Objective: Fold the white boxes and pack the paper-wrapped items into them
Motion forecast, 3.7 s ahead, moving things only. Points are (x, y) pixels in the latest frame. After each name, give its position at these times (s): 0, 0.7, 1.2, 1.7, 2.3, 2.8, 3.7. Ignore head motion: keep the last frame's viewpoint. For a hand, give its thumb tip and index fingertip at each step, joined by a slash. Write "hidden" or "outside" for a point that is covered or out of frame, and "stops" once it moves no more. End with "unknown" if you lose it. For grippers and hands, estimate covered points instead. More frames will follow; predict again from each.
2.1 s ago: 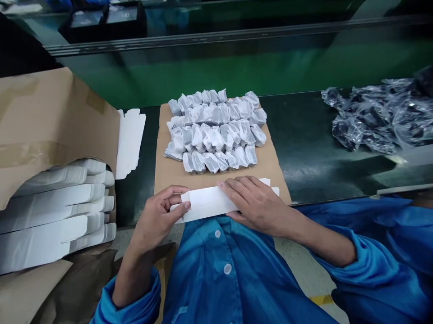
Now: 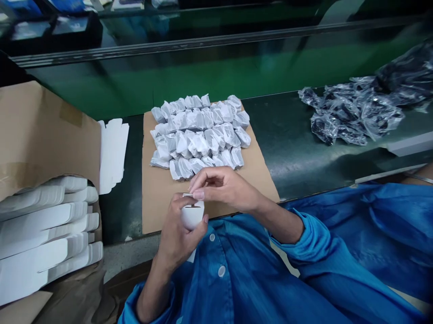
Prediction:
white folding carton: (192, 216) (186, 215) (185, 217) (171, 202) (167, 210) (170, 209) (167, 214)
paper-wrapped item: (237, 157) (237, 157) (237, 157) (239, 160) (247, 168) (241, 186) (206, 194)
left hand: (203, 213)/(195, 201) (201, 215)/(174, 186) (194, 211)/(168, 188) (151, 191)/(124, 179) (197, 208)/(197, 186) (192, 210)/(203, 212) (197, 210)/(204, 200)
right hand: (190, 198)/(192, 194) (189, 212)/(182, 209) (197, 217)/(185, 200) (248, 163)/(241, 160) (252, 179)/(247, 163) (245, 191)/(238, 178) (207, 199)/(201, 184)

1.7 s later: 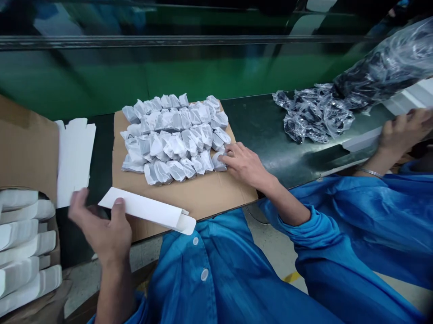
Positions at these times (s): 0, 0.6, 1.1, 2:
white folding carton: (147, 210) (141, 219) (146, 218) (140, 224)
paper-wrapped item: (219, 161) (227, 169) (221, 187) (185, 198)
left hand: (122, 200)/(87, 188) (176, 213)/(176, 190) (170, 217)/(183, 217) (175, 216)/(181, 205)
right hand: (228, 164)/(221, 161) (232, 179)/(227, 164) (225, 192)/(218, 179) (185, 203)/(179, 189)

